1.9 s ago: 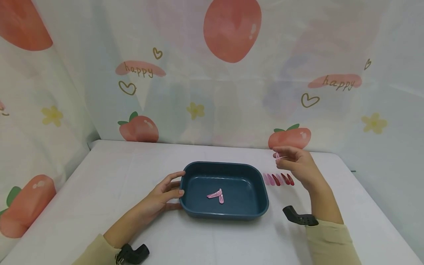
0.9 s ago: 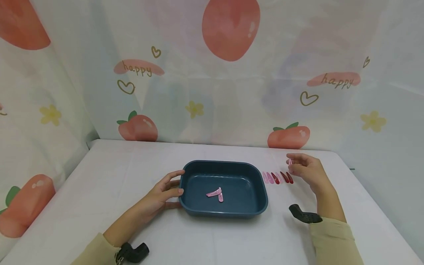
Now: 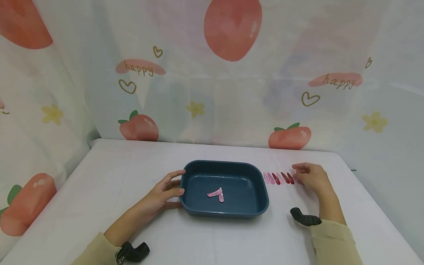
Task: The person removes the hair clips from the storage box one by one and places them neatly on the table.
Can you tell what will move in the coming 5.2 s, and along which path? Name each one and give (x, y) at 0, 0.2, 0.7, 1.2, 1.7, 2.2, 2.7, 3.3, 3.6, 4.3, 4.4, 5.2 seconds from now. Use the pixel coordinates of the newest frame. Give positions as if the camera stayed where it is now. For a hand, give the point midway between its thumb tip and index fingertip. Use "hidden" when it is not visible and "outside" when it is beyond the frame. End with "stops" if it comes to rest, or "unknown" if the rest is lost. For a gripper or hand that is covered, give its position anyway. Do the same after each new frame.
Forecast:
light pink hair clip: (215, 193) (215, 193) (215, 193) (215, 193) (215, 193) (215, 193) (215, 193) (217, 195) (218, 196) (222, 193) (225, 195) (223, 186)
right hand: (300, 171) (300, 172) (292, 160) (271, 154) (248, 161) (229, 173) (222, 182) (222, 192) (222, 193) (225, 188) (225, 187) (226, 178)

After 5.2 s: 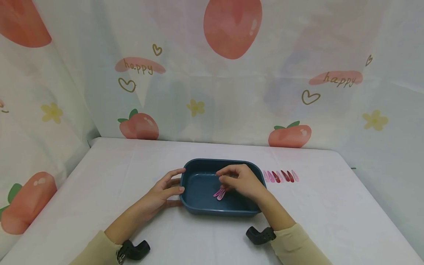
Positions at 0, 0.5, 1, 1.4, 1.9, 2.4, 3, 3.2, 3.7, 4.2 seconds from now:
light pink hair clip: (223, 184) (222, 176) (237, 170) (243, 161) (237, 156) (246, 161) (260, 158) (266, 157) (282, 154) (293, 154)
right hand: (226, 177) (228, 171) (235, 172) (242, 159) (240, 158) (250, 156) (265, 155) (270, 153) (286, 149) (298, 149)

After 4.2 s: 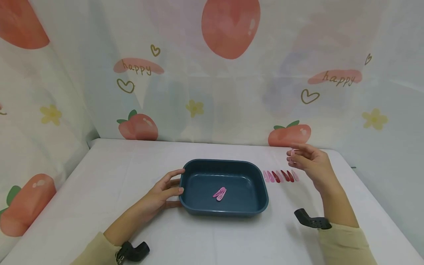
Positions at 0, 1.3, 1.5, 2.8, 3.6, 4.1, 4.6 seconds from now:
light pink hair clip: (293, 154) (300, 171) (299, 173) hidden (298, 174) stops
right hand: (297, 149) (306, 164) (305, 166) (285, 153) (240, 153) (231, 163) (224, 170)

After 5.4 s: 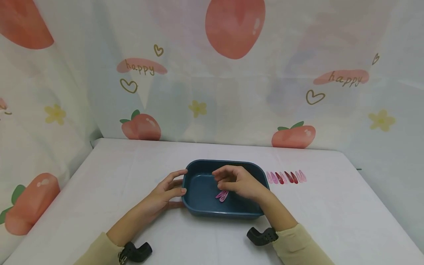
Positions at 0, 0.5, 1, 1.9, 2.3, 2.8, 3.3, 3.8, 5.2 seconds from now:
bright pink hair clip: (221, 194) (221, 194) (224, 192) (222, 191) (220, 187) (223, 180) (228, 174) (239, 174) (268, 160)
right hand: (224, 180) (223, 188) (225, 192) (226, 189) (226, 184) (228, 176) (233, 171) (244, 170) (273, 158)

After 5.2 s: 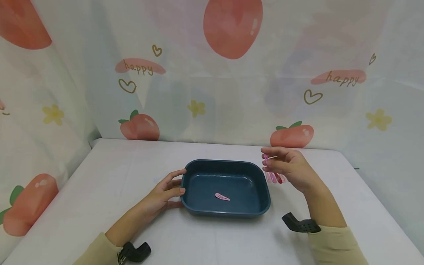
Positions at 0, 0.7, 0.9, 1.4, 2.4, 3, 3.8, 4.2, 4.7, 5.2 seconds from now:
bright pink hair clip: (266, 159) (282, 156) (286, 156) (293, 158) (304, 167) (304, 175) hidden hidden (304, 174) (304, 174)
right hand: (271, 157) (286, 153) (289, 153) (298, 153) (309, 161) (311, 167) (288, 153) (272, 152) (252, 160) (236, 173)

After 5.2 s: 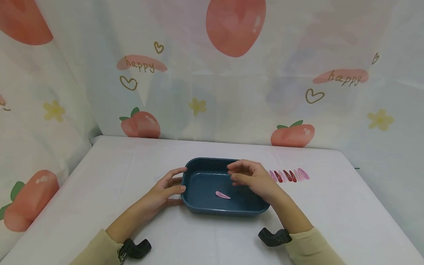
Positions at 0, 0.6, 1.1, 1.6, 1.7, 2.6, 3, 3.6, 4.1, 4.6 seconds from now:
pink hair clip: (222, 194) (222, 194) (222, 195) (222, 198) (222, 201) (224, 202) (220, 197) (223, 177) (235, 168) (251, 160)
right hand: (237, 171) (227, 188) (227, 194) (229, 197) (229, 198) (230, 200) (225, 197) (231, 180) (242, 167) (254, 158)

